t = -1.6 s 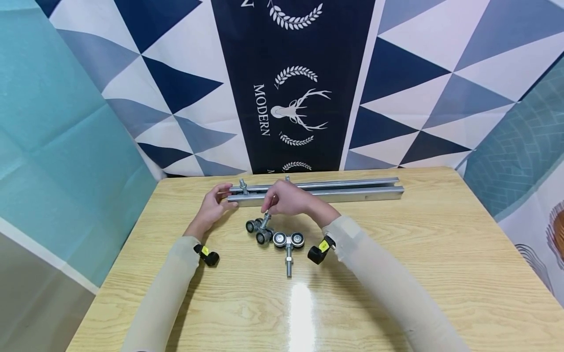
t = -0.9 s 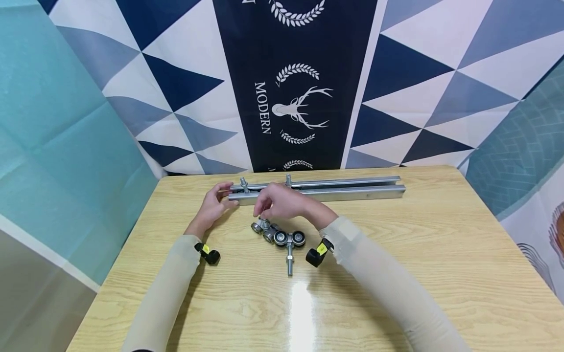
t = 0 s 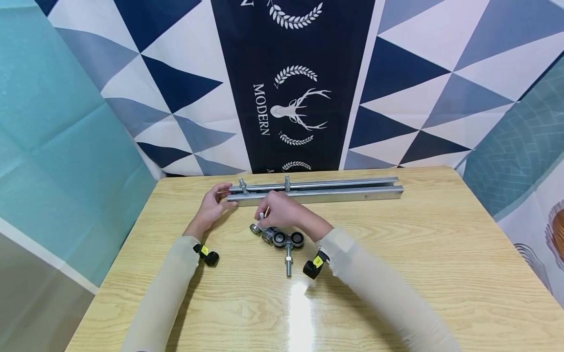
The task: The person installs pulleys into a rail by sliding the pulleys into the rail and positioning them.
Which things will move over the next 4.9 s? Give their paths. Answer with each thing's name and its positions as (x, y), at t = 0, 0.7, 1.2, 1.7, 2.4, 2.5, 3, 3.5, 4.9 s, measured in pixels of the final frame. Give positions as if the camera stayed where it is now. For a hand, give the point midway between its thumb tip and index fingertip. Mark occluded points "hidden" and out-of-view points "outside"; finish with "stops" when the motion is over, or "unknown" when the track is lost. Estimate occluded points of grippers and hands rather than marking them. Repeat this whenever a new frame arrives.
metal four-wheel pulley with bolt: (264, 231) (263, 233) (261, 234) (262, 229) (277, 218) (280, 218) (297, 215) (315, 214) (361, 200)
right hand: (266, 224) (266, 226) (264, 227) (266, 220) (280, 210) (282, 209) (300, 207) (318, 206) (370, 191)

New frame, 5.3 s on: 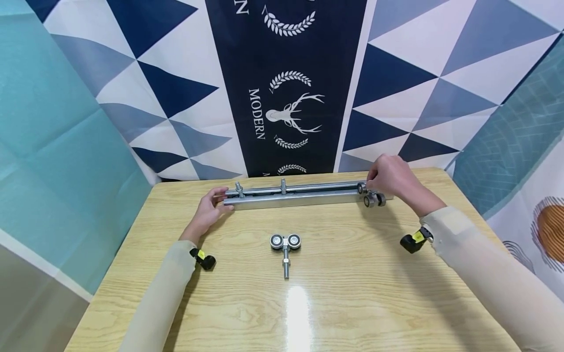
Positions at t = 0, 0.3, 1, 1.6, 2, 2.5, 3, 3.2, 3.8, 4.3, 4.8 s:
metal four-wheel pulley with bolt: (371, 195) (381, 192) (405, 188) (417, 182) (417, 181) (412, 185) (409, 191) stops
right hand: (381, 185) (391, 183) (415, 177) (426, 173) (426, 172) (423, 177) (419, 184) stops

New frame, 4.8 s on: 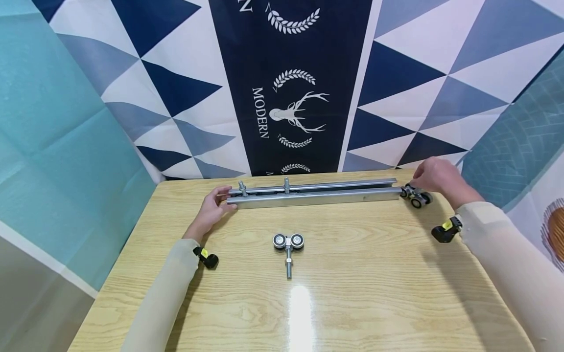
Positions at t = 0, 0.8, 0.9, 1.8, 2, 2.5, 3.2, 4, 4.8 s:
right hand: (423, 183) (425, 186) (425, 186) (423, 181) (422, 181) (419, 180) (413, 179) (416, 168) (419, 170)

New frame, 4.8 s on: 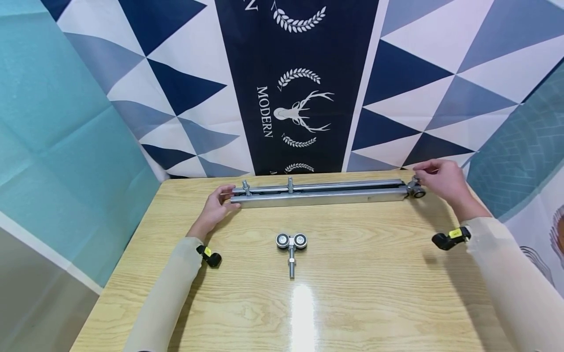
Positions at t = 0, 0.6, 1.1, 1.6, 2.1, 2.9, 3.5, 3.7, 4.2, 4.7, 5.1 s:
metal four-wheel pulley with bolt: (413, 188) (409, 188) (407, 187) (401, 187) (385, 184) (360, 186) (346, 185) (342, 186) stops
right hand: (424, 171) (419, 171) (416, 171) (410, 172) (395, 173) (369, 175) (355, 176) (350, 177) stops

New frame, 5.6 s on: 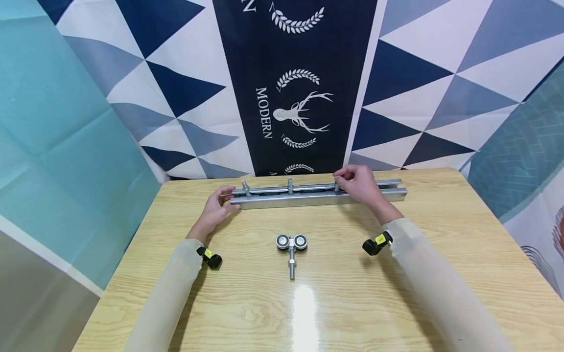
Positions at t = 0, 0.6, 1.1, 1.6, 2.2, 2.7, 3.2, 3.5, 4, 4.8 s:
right hand: (344, 178) (346, 177) (345, 178) (345, 178) (345, 178) (349, 177) (343, 189) (334, 201) (321, 224) (303, 256)

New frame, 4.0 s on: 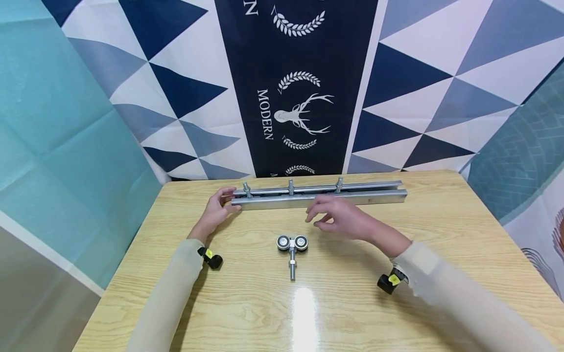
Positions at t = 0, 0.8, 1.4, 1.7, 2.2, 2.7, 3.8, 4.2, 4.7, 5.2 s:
metal four-wheel pulley with bolt: (293, 248) (293, 248) (293, 248) (293, 248) (291, 244) (291, 243) (288, 243) (288, 245) (291, 241) (292, 236)
right hand: (321, 224) (304, 256) (303, 268) (302, 273) (298, 278) (299, 278) (300, 268) (300, 259) (299, 246) (300, 229)

